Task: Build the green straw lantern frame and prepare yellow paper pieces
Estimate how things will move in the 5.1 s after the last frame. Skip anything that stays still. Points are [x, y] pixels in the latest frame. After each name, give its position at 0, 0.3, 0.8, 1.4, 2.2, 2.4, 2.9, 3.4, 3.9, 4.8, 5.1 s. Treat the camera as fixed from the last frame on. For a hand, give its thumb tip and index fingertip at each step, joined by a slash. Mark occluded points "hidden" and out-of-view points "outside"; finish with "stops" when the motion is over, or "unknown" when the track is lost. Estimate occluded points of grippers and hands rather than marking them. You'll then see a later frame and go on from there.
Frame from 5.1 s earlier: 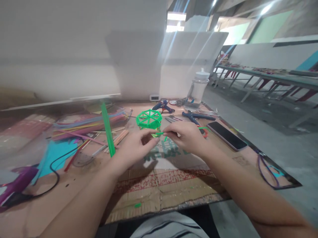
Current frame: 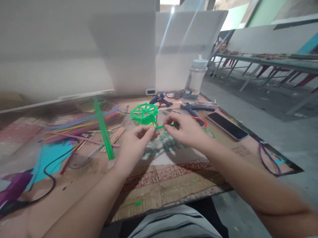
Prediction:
long green plastic straw: [173, 125] [174, 125] [171, 134] [165, 155] [165, 157] [166, 157] [167, 159] [174, 168] stops
left hand: [157, 128]/[156, 131] [157, 128]/[156, 130] [145, 132]/[144, 138] [144, 121]/[144, 121] [149, 115]/[146, 118] [149, 115]/[146, 118] [149, 115]/[146, 120] [150, 115]/[146, 120] [150, 115]/[146, 120] [149, 116]/[146, 120] [148, 114]/[145, 118]
right hand: [167, 127]/[165, 127] [168, 127]/[165, 128] [163, 126]/[165, 127] [151, 129]/[153, 132] [151, 127]/[152, 130] [152, 128]/[152, 131] [151, 129]/[151, 131] [152, 128]/[153, 131] stops

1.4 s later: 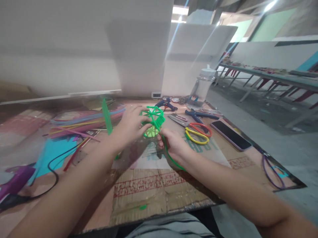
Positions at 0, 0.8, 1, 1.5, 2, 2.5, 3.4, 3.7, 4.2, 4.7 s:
long green plastic straw: [171, 159] [171, 161] [172, 162] [173, 164] [179, 174] [180, 174] [180, 172] [180, 172] [198, 158] [185, 137]
left hand: [151, 124]/[151, 124] [157, 118]/[153, 121] [157, 118]/[153, 121] [157, 119]/[153, 123] [158, 119]/[153, 123] [158, 119]/[153, 124] [157, 119]/[153, 123] [157, 117]/[153, 121] [155, 155]/[153, 149] [157, 141]/[157, 142]
right hand: [159, 133]/[160, 136] [159, 131]/[159, 133] [159, 132]/[159, 134] [158, 133]/[158, 135] [159, 131]/[160, 135] [158, 131]/[159, 135] [157, 131]/[158, 135] [157, 131]/[158, 134] [165, 131]/[166, 132] [164, 135]/[165, 136]

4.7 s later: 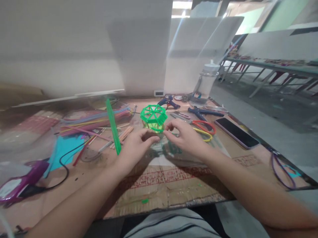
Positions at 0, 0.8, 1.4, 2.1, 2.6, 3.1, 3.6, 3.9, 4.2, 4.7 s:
long green plastic straw: [186, 134] [181, 135] [182, 134] [178, 135] [178, 133] [177, 134] stops
left hand: [158, 138]/[158, 139] [160, 136]/[163, 137] [157, 133]/[157, 131] [157, 135]/[159, 128] [158, 136]/[158, 130] [158, 135]/[159, 129] [160, 136]/[160, 131] [159, 136]/[159, 136] [160, 137]/[160, 132] [159, 137]/[159, 131]
right hand: [165, 132]/[166, 133] [169, 131]/[159, 131] [167, 131]/[160, 131] [163, 131]/[159, 132] [163, 132]/[160, 134] stops

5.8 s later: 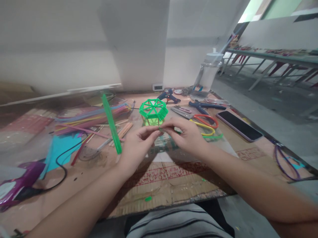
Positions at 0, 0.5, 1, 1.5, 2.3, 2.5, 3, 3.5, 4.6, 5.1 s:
left hand: [160, 131]/[162, 128] [161, 131]/[161, 128] [161, 131]/[161, 128] [161, 131]/[161, 129] [163, 132]/[162, 128] [164, 133]/[163, 129] [157, 128]/[157, 132] stops
right hand: [165, 129]/[160, 130] [165, 128]/[161, 131] [166, 128]/[160, 130] [165, 129]/[159, 131] [166, 127]/[162, 130] [167, 128]/[162, 130] [167, 128]/[163, 130] [169, 129]/[167, 130] [169, 131]/[169, 133] [169, 130]/[168, 132]

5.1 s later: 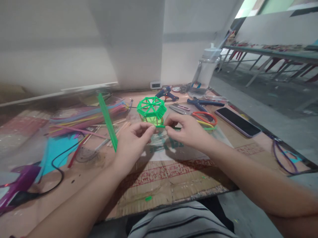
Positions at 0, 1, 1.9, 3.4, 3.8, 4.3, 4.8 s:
long green plastic straw: [177, 128] [190, 125] [195, 135] [180, 163] [165, 165] [161, 160] [158, 161]
right hand: [168, 129]/[167, 131] [169, 122]/[170, 123] [167, 125]/[168, 127] [159, 117]/[162, 124] [160, 117]/[159, 123] [156, 118]/[155, 126] [154, 122]/[153, 130]

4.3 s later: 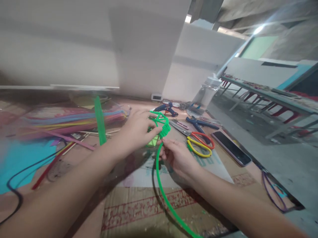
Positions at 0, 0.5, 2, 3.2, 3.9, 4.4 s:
right hand: [161, 138]/[158, 145] [160, 143]/[156, 150] [164, 142]/[159, 146] [165, 142]/[162, 152] [165, 141]/[164, 147] [166, 141]/[167, 143]

